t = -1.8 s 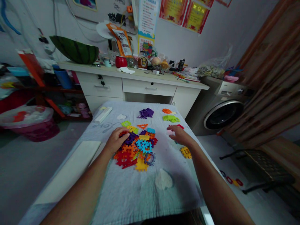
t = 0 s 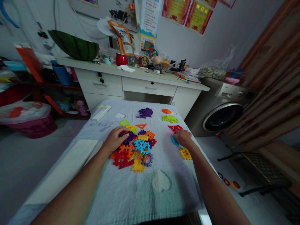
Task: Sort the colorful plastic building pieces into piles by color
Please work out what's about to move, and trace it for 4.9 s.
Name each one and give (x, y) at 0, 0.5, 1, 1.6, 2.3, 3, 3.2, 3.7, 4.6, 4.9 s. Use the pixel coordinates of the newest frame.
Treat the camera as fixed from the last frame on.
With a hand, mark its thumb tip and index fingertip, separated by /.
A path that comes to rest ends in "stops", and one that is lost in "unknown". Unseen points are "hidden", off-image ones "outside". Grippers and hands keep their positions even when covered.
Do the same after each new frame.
orange square plastic piece: (150, 134) (150, 134) (151, 133) (154, 136) (156, 136) (163, 108) stops
left hand: (128, 134)/(129, 132) (128, 134)/(129, 132) (128, 134)/(128, 131) (128, 134)/(129, 132) (129, 134)/(129, 132) (128, 134)/(129, 131) (128, 134)/(129, 131) (128, 134)/(129, 131) (118, 126)/(120, 127) (123, 127)/(123, 126)
right hand: (173, 134)/(173, 134) (162, 136)/(160, 132) (152, 137)/(152, 129) (156, 137)/(155, 135) (156, 141)/(158, 136) (165, 113)/(165, 110) (164, 112)/(162, 110) (165, 110)/(162, 107) (148, 125)/(146, 126) (148, 124)/(147, 123)

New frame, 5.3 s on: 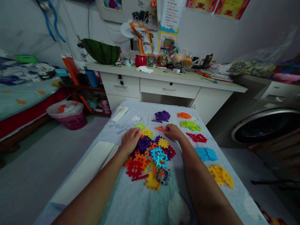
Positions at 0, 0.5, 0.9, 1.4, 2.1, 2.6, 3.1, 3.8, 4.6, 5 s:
orange triangle plastic piece: (160, 129) (160, 129) (161, 127) (185, 113) (179, 114) (184, 116) hidden hidden hidden hidden
yellow square plastic piece: (164, 143) (164, 143) (164, 143) (164, 143) (164, 143) (164, 143) (204, 154) (209, 174) (211, 177) (211, 177)
light blue lattice plastic piece: (160, 157) (160, 157) (160, 157) (160, 157) (160, 157) (160, 157) (160, 157) (160, 157) (163, 161) (170, 159)
left hand: (140, 132)/(141, 130) (141, 125)/(142, 126) (141, 129)/(143, 128) (141, 128)/(142, 128) (142, 130)/(143, 130) stops
right hand: (166, 133)/(166, 133) (167, 132)/(167, 133) (167, 131)/(167, 131) (188, 116)/(189, 117) (180, 116)/(180, 117) (165, 149)/(163, 140) (203, 162)/(200, 148) (212, 182)/(202, 166) (163, 169)/(160, 150) (168, 161)/(167, 145)

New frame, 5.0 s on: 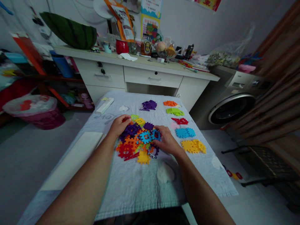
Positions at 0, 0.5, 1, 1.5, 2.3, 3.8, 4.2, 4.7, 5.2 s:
light blue lattice plastic piece: (156, 135) (179, 130) (184, 133) (184, 133) (184, 133) hidden hidden hidden hidden
light blue window plastic piece: (146, 137) (146, 137) (146, 137) (146, 138) (192, 129) (192, 132) (192, 132) hidden hidden
purple frame plastic piece: hidden hidden hidden hidden (153, 135) (156, 135) (157, 125) (152, 108) (150, 107)
left hand: (131, 120)/(131, 119) (131, 120)/(131, 119) (131, 120)/(131, 119) (131, 121)/(131, 119) (132, 121)/(131, 119) (130, 121)/(131, 119) (131, 123)/(130, 121) (135, 136)/(132, 126) (132, 134)/(131, 127)
right hand: (156, 141)/(154, 128) (180, 135)/(176, 126) (163, 136)/(160, 130) (149, 144)/(145, 131) (192, 132)/(194, 124) (158, 140)/(154, 131) (156, 129)/(156, 122) (151, 111)/(153, 107) (154, 115)/(152, 110)

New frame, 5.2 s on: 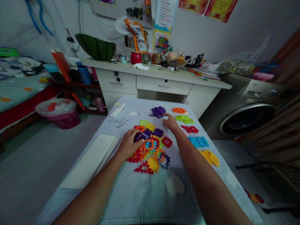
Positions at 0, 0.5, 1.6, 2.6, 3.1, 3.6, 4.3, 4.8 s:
purple arch frame plastic piece: (164, 161) (163, 161) (162, 129) (157, 111) hidden hidden hidden hidden
yellow window plastic piece: (150, 127) (150, 127) (150, 127) (150, 127) (151, 125) (159, 123) (155, 120) (140, 121)
left hand: (142, 139)/(141, 132) (145, 157)/(143, 133) (144, 139)/(142, 131) (137, 131)/(139, 129) (137, 131)/(139, 130) (137, 131)/(139, 131) (137, 131)/(139, 130) (138, 132)/(137, 127)
right hand: (163, 121)/(162, 117) (164, 166)/(161, 140) (160, 134)/(162, 126) (156, 119)/(157, 117) (152, 127)/(152, 126) (161, 124)/(160, 120) (155, 124)/(155, 120) (141, 124)/(142, 122)

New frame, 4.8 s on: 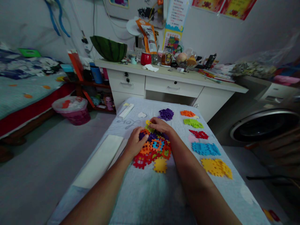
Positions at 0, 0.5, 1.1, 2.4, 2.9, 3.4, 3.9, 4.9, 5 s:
yellow window plastic piece: (149, 124) (153, 131) (209, 158) (215, 171) (215, 171) hidden hidden hidden hidden
lime green window plastic piece: (151, 126) (151, 126) (151, 126) (151, 130) (158, 127) (166, 138) (168, 136) (198, 123) (198, 123)
left hand: (146, 135)/(145, 130) (148, 138)/(147, 131) (148, 139)/(148, 134) stops
right hand: (149, 126)/(150, 124) (156, 135)/(156, 132) (208, 164)/(204, 152) (157, 139)/(157, 134) (163, 129)/(161, 129) (169, 146)/(165, 139) (169, 141)/(166, 131) (203, 126)/(200, 120) (204, 126)/(201, 121)

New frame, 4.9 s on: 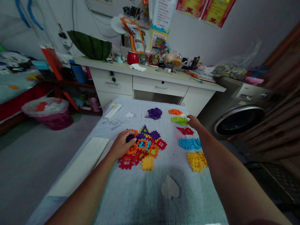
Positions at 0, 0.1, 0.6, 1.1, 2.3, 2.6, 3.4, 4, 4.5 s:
purple square plastic piece: (155, 134) (155, 134) (155, 134) (156, 133) (161, 139) (160, 128) (153, 112) (155, 113) hidden
yellow arch frame plastic piece: hidden hidden hidden hidden (155, 136) (155, 136) (155, 136) (157, 134) (190, 145)
right hand: (188, 123)/(186, 118) (189, 123)/(187, 118) (163, 135)/(161, 130) (157, 137)/(158, 128) (161, 145)/(160, 137) (158, 133)/(162, 129) (154, 119)/(154, 118) (163, 133)/(161, 132) (192, 142)/(191, 143)

